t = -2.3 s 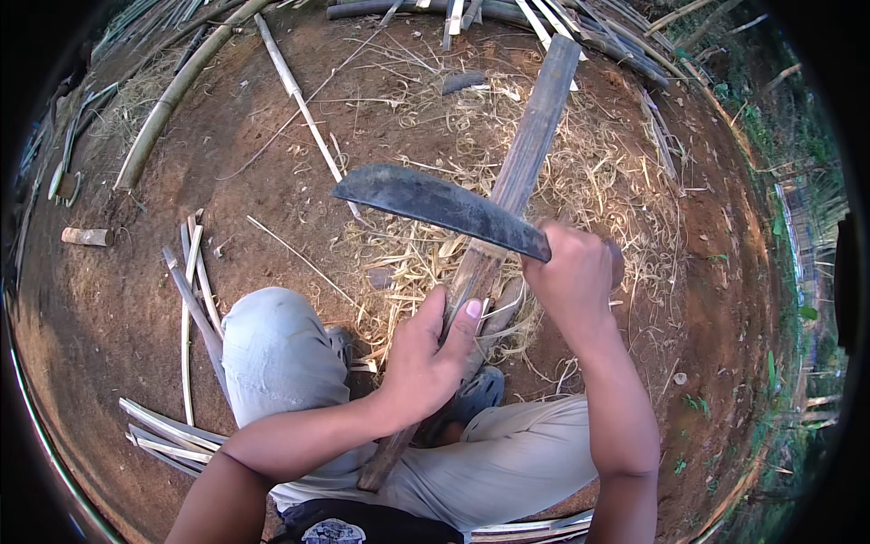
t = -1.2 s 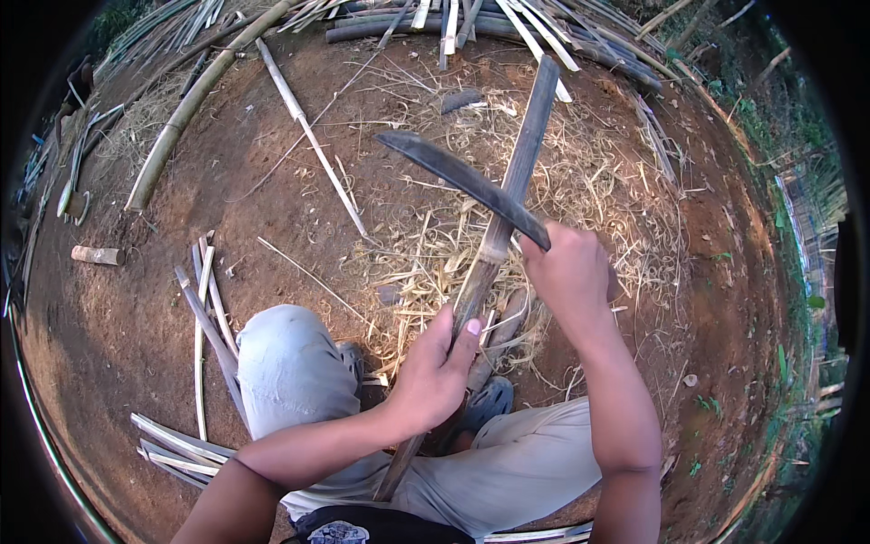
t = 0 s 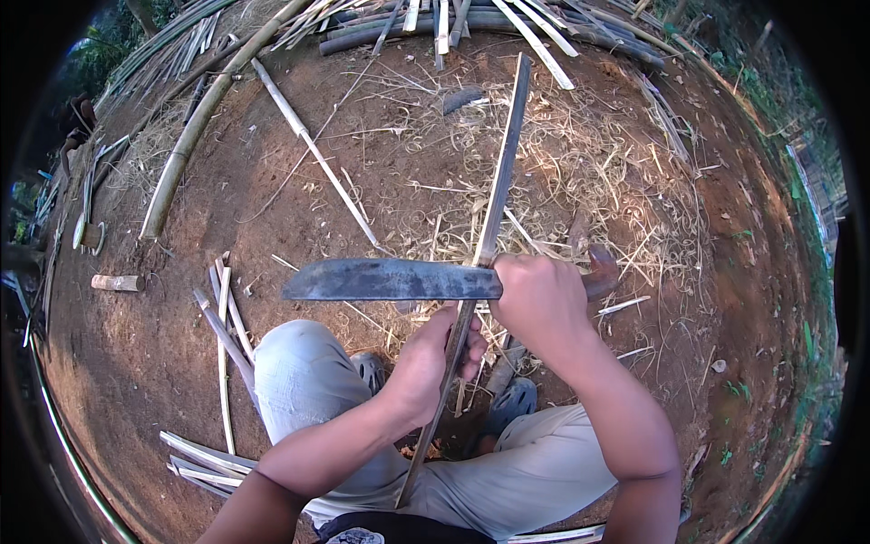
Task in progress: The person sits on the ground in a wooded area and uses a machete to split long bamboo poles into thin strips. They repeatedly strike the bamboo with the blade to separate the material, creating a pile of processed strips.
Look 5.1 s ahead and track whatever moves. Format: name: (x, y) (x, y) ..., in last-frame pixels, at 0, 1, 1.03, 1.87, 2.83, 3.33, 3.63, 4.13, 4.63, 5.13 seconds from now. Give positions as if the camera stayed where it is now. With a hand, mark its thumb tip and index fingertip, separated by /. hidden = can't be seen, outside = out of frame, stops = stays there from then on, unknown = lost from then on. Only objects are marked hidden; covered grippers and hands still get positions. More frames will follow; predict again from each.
machete with curved wooden handle: (449, 282) (469, 272) (461, 302) (599, 143) (636, 185) (639, 194) (633, 196) (649, 190) (563, 146) (530, 160)
split bamboo slat with dark outer skin: (481, 261) (476, 295) (484, 277) (505, 285) (532, 282) (534, 285) (524, 286) (526, 297) (482, 284) (507, 287)
left hand: (450, 306)/(478, 328) (451, 325)/(471, 350) (452, 325)/(472, 349) (455, 314)/(486, 371) unknown
right hand: (509, 280)/(509, 282) (521, 268)/(534, 277) (518, 273)/(531, 280) (589, 162)/(598, 182) (585, 177)/(595, 205) (589, 175)/(620, 220) (591, 187)/(616, 226) (598, 174)/(595, 209) (594, 204)/(573, 227) (531, 195)/(594, 210)

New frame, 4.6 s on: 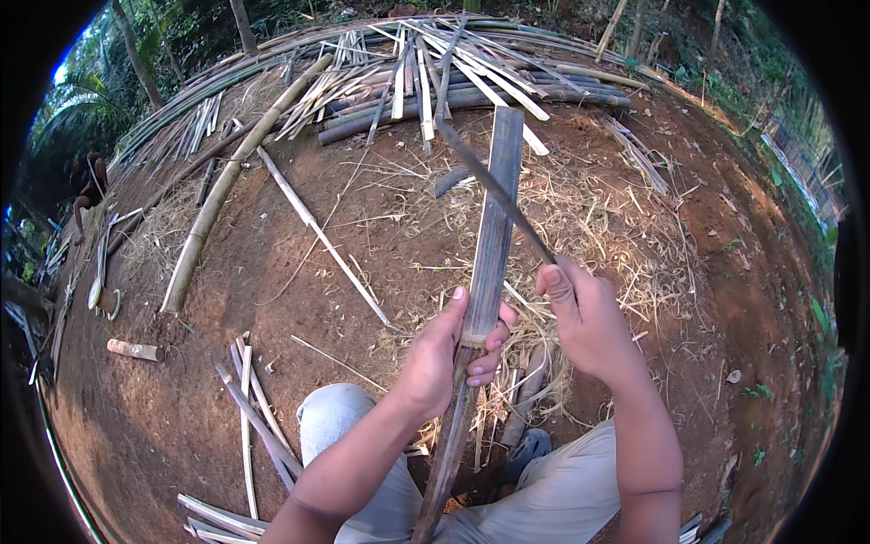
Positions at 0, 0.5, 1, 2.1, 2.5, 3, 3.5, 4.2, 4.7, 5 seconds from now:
machete with curved wooden handle: (523, 224) (501, 239) (524, 200) (493, 261) (534, 136) (494, 303) (504, 308) (548, 239) (517, 315) (480, 367)
split bamboo slat with dark outer skin: (474, 340) (495, 340) (499, 353) (483, 349) (492, 353) (491, 340) (483, 346) (515, 356) (496, 350) (490, 341)
left hand: (455, 286)/(510, 317) (477, 307)/(513, 336) (481, 311)/(518, 341) (468, 304)/(510, 344) (474, 307)/(515, 344) (486, 315)/(512, 333) (476, 315)/(510, 334) (507, 327)/(533, 352) (482, 309)/(515, 325) (469, 312)/(493, 333)
right hand: (549, 265)/(543, 285) (502, 267)/(560, 268) (516, 243)/(578, 245) (497, 284)/(566, 262) (545, 170)/(600, 198) (488, 324)/(551, 310) (499, 333)/(535, 340) (536, 271)/(568, 286) (517, 346)/(555, 321) (480, 396)/(523, 350)

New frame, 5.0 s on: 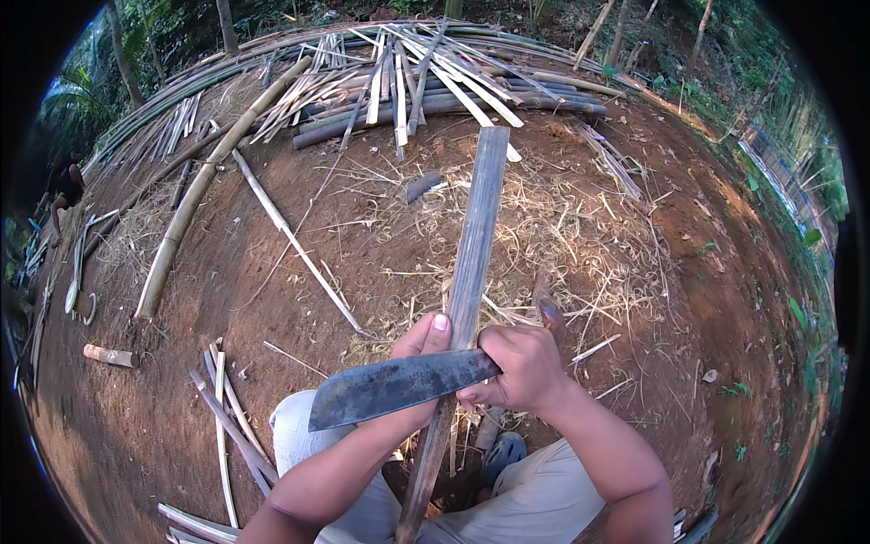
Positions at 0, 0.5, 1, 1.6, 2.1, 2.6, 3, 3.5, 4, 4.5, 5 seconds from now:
machete with curved wooden handle: (449, 373) (459, 351) (439, 353) (489, 196) (484, 162) (543, 163) (523, 242) (431, 352) (446, 238) (441, 202) (443, 256)
split bamboo slat with dark outer skin: (458, 347) (465, 368) (438, 358) (457, 360) (444, 359) (452, 349) (445, 345) (445, 327) (438, 329) (422, 331) (445, 333)
left hand: (437, 318)/(461, 339) (448, 332)/(472, 356) (421, 318)/(451, 346) (439, 318)/(462, 353) (431, 317)/(453, 349) (439, 309)/(460, 335) (430, 302)/(454, 329) (436, 311)/(453, 353) (438, 314)/(443, 358) (422, 311)/(428, 358) (436, 310)/(449, 361)
right hand: (450, 401)/(491, 355) (465, 374)/(513, 331) (452, 371)/(495, 340) (494, 229)/(539, 241) (485, 196)/(529, 220) (545, 168)/(550, 224) (525, 265)/(510, 301) (434, 376)/(484, 329) (455, 269)/(501, 270) (457, 229)/(494, 251) (453, 291)/(498, 281)

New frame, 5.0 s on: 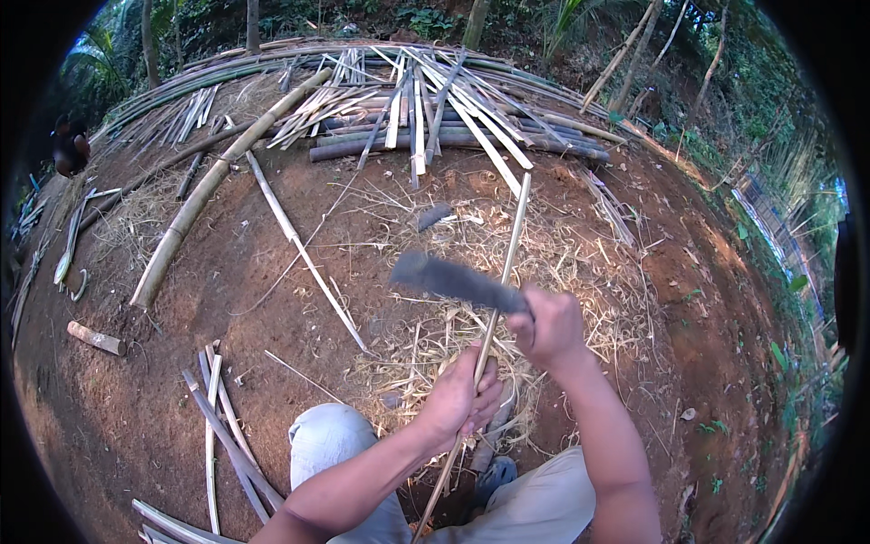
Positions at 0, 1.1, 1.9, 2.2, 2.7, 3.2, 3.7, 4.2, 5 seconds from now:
machete with curved wooden handle: (487, 292) (461, 328) (491, 374) (491, 371) (610, 256) (601, 276) (594, 281) (484, 347) (558, 266)
split bamboo slat with dark outer skin: (483, 360) (469, 360) (492, 361) (502, 357) (509, 387) (509, 394) (510, 375) (497, 364) (508, 372)
left hand: (475, 339)/(485, 385) (468, 340)/(472, 382) (476, 333)/(498, 369) (485, 348)/(502, 387) (506, 347)/(526, 379) (476, 345)/(531, 415) (491, 356)/(503, 407) (489, 370)/(503, 373) (514, 380)/(510, 391)
right hand: (500, 325)/(528, 318) (487, 308)/(520, 305) (493, 395)/(531, 364) (500, 386)/(534, 358) (626, 242)/(596, 278) (556, 296)/(551, 307) (554, 289)/(554, 316) (487, 378)/(529, 363) (543, 299)/(575, 308)

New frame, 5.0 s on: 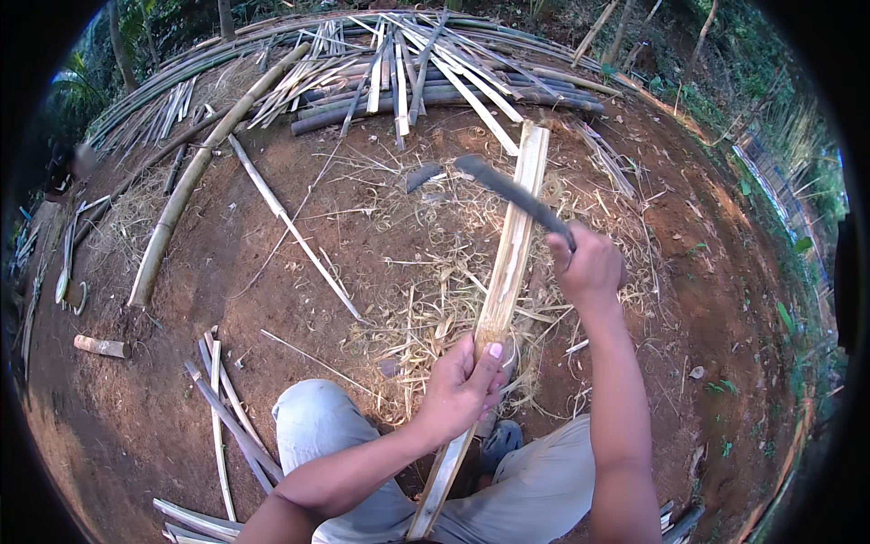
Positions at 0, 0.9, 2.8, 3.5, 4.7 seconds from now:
machete with curved wooden handle: (541, 215) (521, 182) (518, 222) (599, 216) (515, 199)
split bamboo slat with dark outer skin: (491, 333) (468, 330) (474, 345) (491, 324) (479, 344)
left hand: (497, 343)/(494, 354) (479, 342)/(476, 357) (487, 354)/(484, 373) (487, 328)/(501, 353) (494, 375)/(480, 372)
right hand: (526, 251)/(564, 261) (521, 210)/(560, 225) (530, 225)/(567, 236) (596, 234)/(584, 268) (513, 220)/(544, 228)

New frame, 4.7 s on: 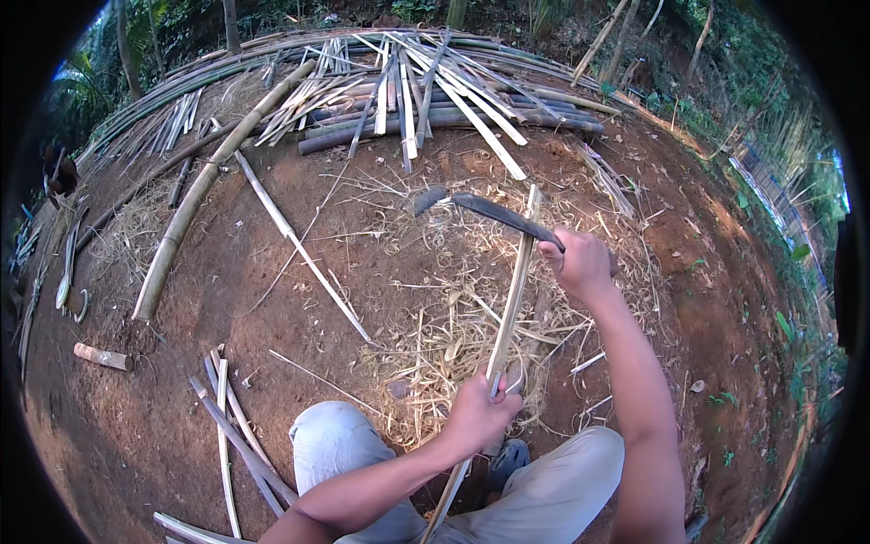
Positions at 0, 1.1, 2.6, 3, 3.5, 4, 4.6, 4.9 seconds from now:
machete with curved wooden handle: (530, 228) (575, 244) (492, 366) (499, 337) (500, 347) (531, 288) (577, 282) (582, 273)
split bamboo slat with dark outer skin: (496, 367) (494, 364) (508, 343) (503, 350) (502, 345) (505, 360) (459, 287) (485, 300)
left hand: (511, 396)/(498, 394) (512, 372)/(501, 394) (510, 375)/(516, 385) (502, 367)/(507, 380) (504, 372)/(506, 387) (504, 384)/(505, 404) (463, 301)/(476, 317) (482, 322)/(494, 348)
right hand: (529, 249)/(556, 255) (583, 253)/(570, 294) (530, 348)/(534, 352) (531, 346)/(531, 350) (546, 325)/(546, 331) (556, 298)/(554, 298) (557, 303)/(568, 318) (557, 271)/(545, 289)

